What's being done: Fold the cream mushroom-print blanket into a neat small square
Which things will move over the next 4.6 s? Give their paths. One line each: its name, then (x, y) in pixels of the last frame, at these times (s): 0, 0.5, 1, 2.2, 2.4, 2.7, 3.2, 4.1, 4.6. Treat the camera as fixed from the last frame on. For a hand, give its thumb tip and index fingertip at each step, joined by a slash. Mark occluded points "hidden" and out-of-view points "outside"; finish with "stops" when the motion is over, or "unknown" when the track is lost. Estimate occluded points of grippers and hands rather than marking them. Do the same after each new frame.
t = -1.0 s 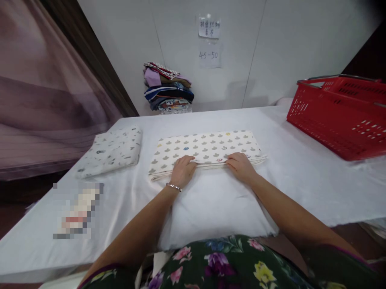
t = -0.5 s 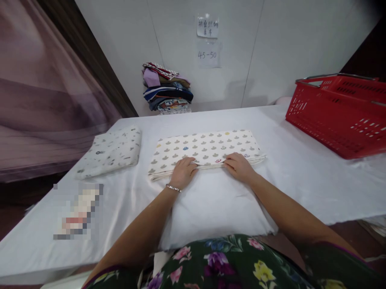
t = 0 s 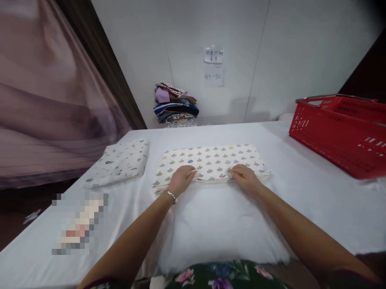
left hand: (195, 171)/(196, 169) (193, 166)/(190, 157) (191, 158)/(188, 151) (150, 184)/(151, 182) (156, 186)/(154, 182) (159, 182)/(158, 179) (161, 193)/(157, 188) (155, 192)/(153, 187) (156, 187)/(153, 185)
right hand: (232, 172)/(229, 175) (224, 161)/(224, 154) (222, 155)/(221, 148) (212, 183)/(205, 177) (189, 183)/(183, 183) (163, 188)/(160, 184) (161, 179)/(161, 173) (158, 188)/(155, 189) (164, 185)/(158, 182)

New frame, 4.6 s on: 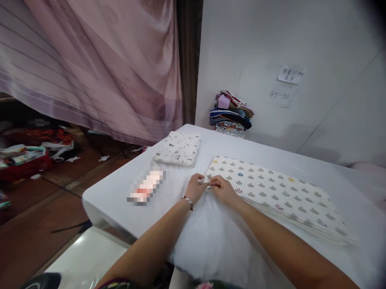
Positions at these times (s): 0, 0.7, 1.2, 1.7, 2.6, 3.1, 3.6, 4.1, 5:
cream mushroom-print blanket: (270, 188) (262, 180) (265, 182) (258, 180) (261, 185) (262, 187) (262, 185) (264, 185) (270, 187)
left hand: (206, 184)/(204, 180) (205, 187)/(207, 181) (204, 188)/(207, 181) (203, 190)/(209, 182) (204, 184)/(206, 184) (210, 186)/(212, 187) (211, 188)/(213, 187) (211, 187)/(212, 187) (242, 196)/(244, 194)

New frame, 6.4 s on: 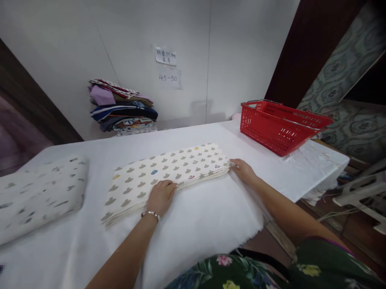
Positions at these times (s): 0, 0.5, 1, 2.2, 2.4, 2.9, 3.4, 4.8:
left hand: (175, 187)/(177, 185) (175, 188)/(177, 185) (175, 187)/(178, 185) (175, 188)/(178, 185) (178, 188)/(181, 183) (196, 180)/(197, 178) (195, 181)/(196, 183) (149, 202)/(155, 195)
right hand: (234, 167)/(229, 161) (232, 161)/(231, 159) (234, 161)/(232, 157) (229, 163)/(228, 159) (220, 169)/(216, 168) (215, 172)/(213, 173) (218, 175)/(214, 175) (185, 187)/(182, 186)

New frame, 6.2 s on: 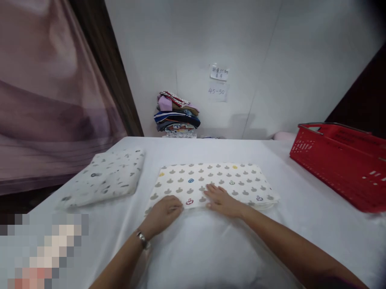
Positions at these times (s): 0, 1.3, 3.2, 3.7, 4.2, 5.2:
cream mushroom-print blanket: (213, 183) (213, 183) (214, 189) (217, 190) (211, 191) (200, 193)
left hand: (180, 206)/(183, 208) (191, 178)/(186, 170) (162, 201)/(153, 212) (160, 209)/(152, 211) (157, 196)/(154, 207) (157, 204)/(155, 204)
right hand: (206, 206)/(202, 191) (224, 173)/(224, 164) unknown

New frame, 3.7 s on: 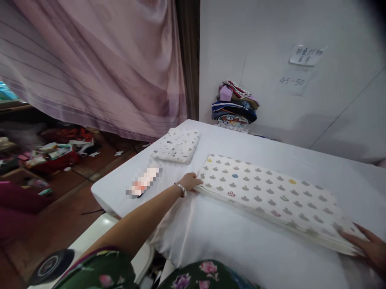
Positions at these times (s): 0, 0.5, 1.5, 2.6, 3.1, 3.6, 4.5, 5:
cream mushroom-print blanket: (264, 190) (259, 189) (249, 187) (248, 188) (245, 183) (250, 184) stops
left hand: (204, 182)/(199, 180) (205, 172)/(200, 178) (203, 177)/(201, 177) stops

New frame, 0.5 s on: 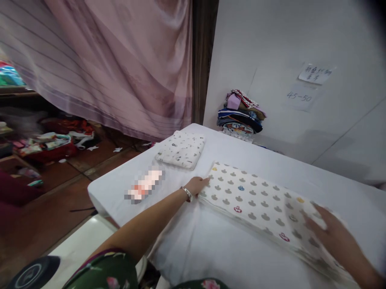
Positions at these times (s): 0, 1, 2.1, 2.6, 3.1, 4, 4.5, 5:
cream mushroom-print blanket: (270, 206) (262, 205) (261, 206) (259, 200) (260, 200) (257, 198) (256, 197) (263, 200)
left hand: (210, 180)/(205, 187) (209, 186)/(206, 185) stops
right hand: (295, 212)/(297, 197) (212, 162)/(215, 161) (211, 159)/(214, 158) (211, 172)/(216, 164) (206, 179)/(211, 169) (279, 224)/(280, 209) (364, 258)/(362, 264) (347, 245)/(346, 248)

